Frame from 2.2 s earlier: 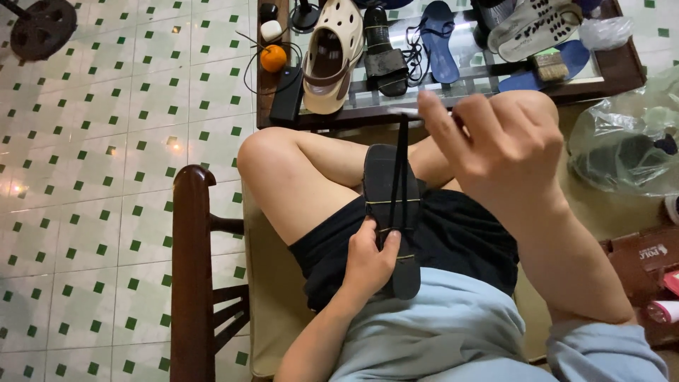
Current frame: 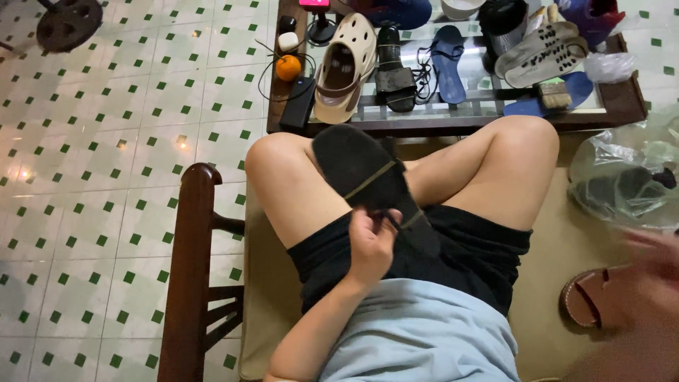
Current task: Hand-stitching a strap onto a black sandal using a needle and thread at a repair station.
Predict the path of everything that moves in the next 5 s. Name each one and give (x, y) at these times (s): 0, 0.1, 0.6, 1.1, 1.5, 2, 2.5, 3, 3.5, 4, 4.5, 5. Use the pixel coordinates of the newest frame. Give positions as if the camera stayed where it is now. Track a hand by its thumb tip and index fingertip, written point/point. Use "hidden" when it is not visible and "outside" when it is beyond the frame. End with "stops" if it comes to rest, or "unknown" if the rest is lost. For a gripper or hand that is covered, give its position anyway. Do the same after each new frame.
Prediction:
black sandal with rubber bands and lace: (378, 191) (398, 203) (426, 220) (436, 219) (438, 218) (436, 220) (443, 221) (446, 224) (413, 222) (407, 225) stops
metal tweezers: hidden hidden (474, 227) (481, 225) (482, 222) (482, 224) (487, 226) (493, 230) (481, 223) (425, 252) (419, 247) (421, 247)
left hand: (392, 215)/(387, 204) (412, 232)/(407, 211) (417, 246)/(410, 239) (422, 236)/(430, 250) (425, 251)/(434, 267) (421, 232)/(425, 251) (426, 244)/(425, 258) (429, 250)/(418, 232) (408, 251)/(414, 236) (404, 254)/(408, 235) (407, 258)/(409, 236) (407, 260)/(410, 239)
right hand: (606, 259)/(577, 219) (524, 238)/(512, 203) (451, 222)/(465, 243) (462, 224)/(456, 229) (465, 224)/(455, 224) (465, 225)/(455, 223) (467, 229)/(458, 227) (470, 228)/(462, 227) (472, 231)/(470, 224) (448, 261)/(435, 246) (446, 255)/(425, 239) (449, 255)/(427, 240)

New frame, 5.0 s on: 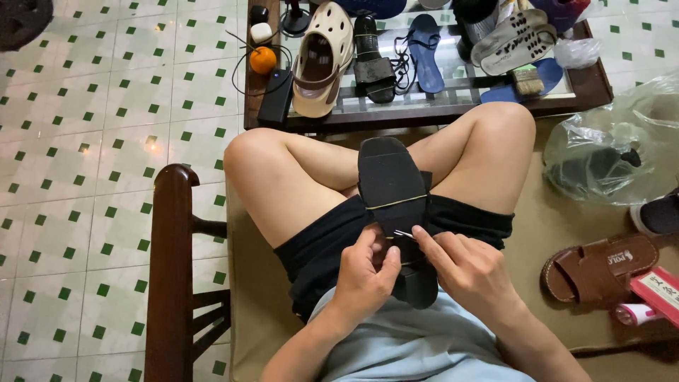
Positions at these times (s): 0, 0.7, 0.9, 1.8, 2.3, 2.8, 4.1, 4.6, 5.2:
black sandal with rubber bands and lace: (397, 218) (400, 221) (401, 221) (407, 221) (407, 224) (410, 227) (422, 229) (418, 230) (405, 228)
metal tweezers: (410, 237) (413, 240) (415, 240) (418, 253) (420, 251) (419, 251) (426, 249) (424, 241) (421, 216)
left hand: (397, 250)/(398, 229) (400, 251)/(403, 232) (400, 250)/(402, 232) (403, 238)/(400, 237) (402, 242)/(400, 233) (402, 247)/(397, 241) (404, 251)/(398, 251) (405, 249)/(401, 249) (393, 238)/(392, 244)
right hand: (438, 243)/(416, 229) (443, 249)/(422, 234) (445, 247)/(424, 234) (436, 260)/(428, 248) (454, 255)/(433, 245) (449, 253)/(429, 241) (475, 248)/(428, 242) (442, 239)/(417, 230) (424, 213)/(421, 215)

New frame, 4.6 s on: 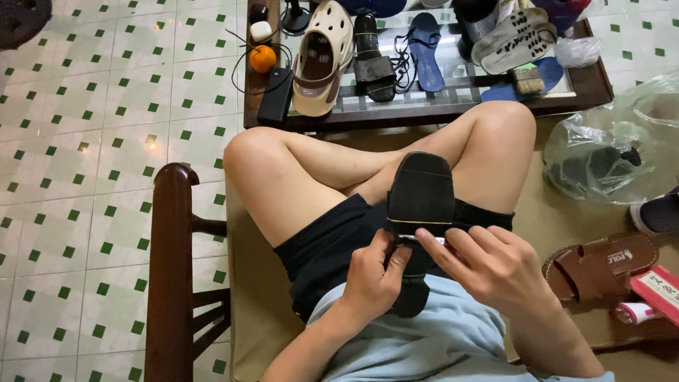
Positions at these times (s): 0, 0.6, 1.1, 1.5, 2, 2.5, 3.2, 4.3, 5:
metal tweezers: (424, 240) (421, 215) (441, 185) (431, 220) (399, 239) (400, 229) (414, 217) (414, 246) (414, 264)
left hand: (406, 247)/(401, 247) (393, 237)/(393, 243) (404, 242)/(398, 246) (404, 245)/(405, 247) (403, 243)/(401, 250) (401, 242)/(399, 250) (403, 244)/(402, 249) (406, 242)/(403, 249) (406, 250)/(397, 254)
right hand: (443, 237)/(418, 229) (425, 212)/(421, 213) (466, 194)/(453, 183) (455, 227)/(442, 213) (411, 224)/(394, 209) (412, 205)/(407, 203) (425, 206)/(416, 206) (419, 226)/(409, 235) (424, 232)/(419, 231)

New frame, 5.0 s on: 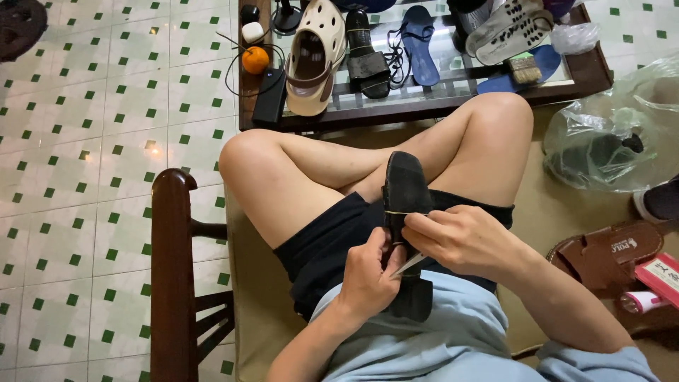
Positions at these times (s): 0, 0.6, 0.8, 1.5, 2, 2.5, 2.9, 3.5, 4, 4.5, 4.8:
metal tweezers: (410, 263) (417, 237) (419, 241) (462, 191) (415, 244) (418, 250) (417, 232) (420, 226) (422, 222) (529, 122) (428, 238)
right hand: (419, 230)/(414, 230) (416, 224)/(407, 205) (419, 223)/(407, 211) (452, 175)/(452, 170) (439, 216)/(401, 220) (434, 219)/(410, 227) (442, 199)/(432, 198) (474, 169)/(455, 165) (441, 206)/(429, 206) (526, 117)/(519, 104) (430, 228)/(413, 223)

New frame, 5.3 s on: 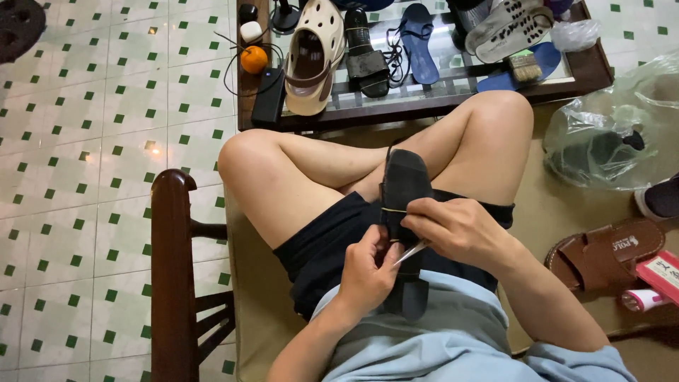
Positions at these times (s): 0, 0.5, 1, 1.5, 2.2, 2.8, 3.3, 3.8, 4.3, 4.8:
black sandal with rubber bands and lace: (406, 231) (408, 231) (406, 228) (406, 228) (398, 218) (402, 221) (405, 225) (428, 230) (423, 232) (429, 228)
metal tweezers: (411, 253) (411, 234) (446, 204) (414, 228) (415, 322) (411, 332) (443, 278) (467, 236) (460, 235) (466, 233)
left hand: (398, 245)/(397, 249) (406, 249)/(400, 251) (406, 249)/(400, 248) (406, 245)/(398, 245) (396, 242)/(398, 230) (400, 247)/(401, 233) (399, 250)/(406, 231) (410, 256)/(410, 244) (408, 249)/(407, 262) (408, 253)/(412, 270)
right hand: (418, 228)/(405, 221) (424, 213)/(411, 202) (426, 222)/(427, 231) (425, 223)/(416, 221) (420, 284)/(405, 268) (414, 294)/(395, 285) (462, 258)/(469, 224) (431, 252)/(432, 247) (430, 248)/(425, 239) (436, 244)/(427, 234)

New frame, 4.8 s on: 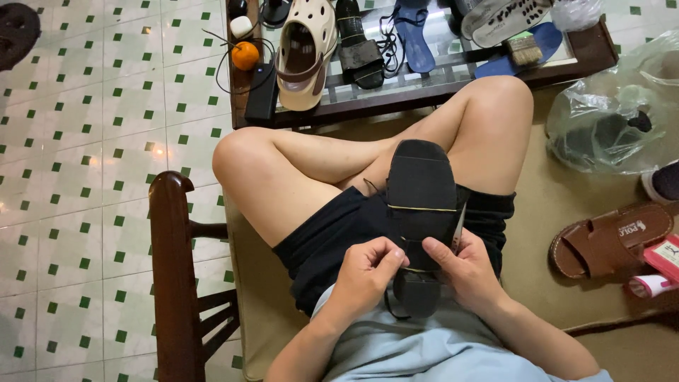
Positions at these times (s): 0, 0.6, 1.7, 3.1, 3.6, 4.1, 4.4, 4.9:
black sandal with rubber bands and lace: (421, 225) (424, 227) (424, 229) (422, 229) (422, 230) (424, 229) (413, 218) (406, 221)
metal tweezers: (459, 228) (465, 230) (466, 231) (464, 231) (464, 232) (466, 232) (459, 224) (431, 260)
left hand: (399, 251)/(404, 268) (403, 254)/(392, 248) (402, 256)/(415, 248) (401, 256)/(413, 248) (400, 256)/(412, 250) (403, 256)/(403, 240) (395, 245)/(405, 230) (393, 247)/(398, 230)
right hand: (429, 241)/(420, 230) (435, 244)/(423, 229) (434, 247)/(423, 233) (433, 246)/(420, 232) (432, 246)/(422, 233) (433, 246)/(425, 237) (424, 238)/(417, 224) (411, 246)/(408, 231)

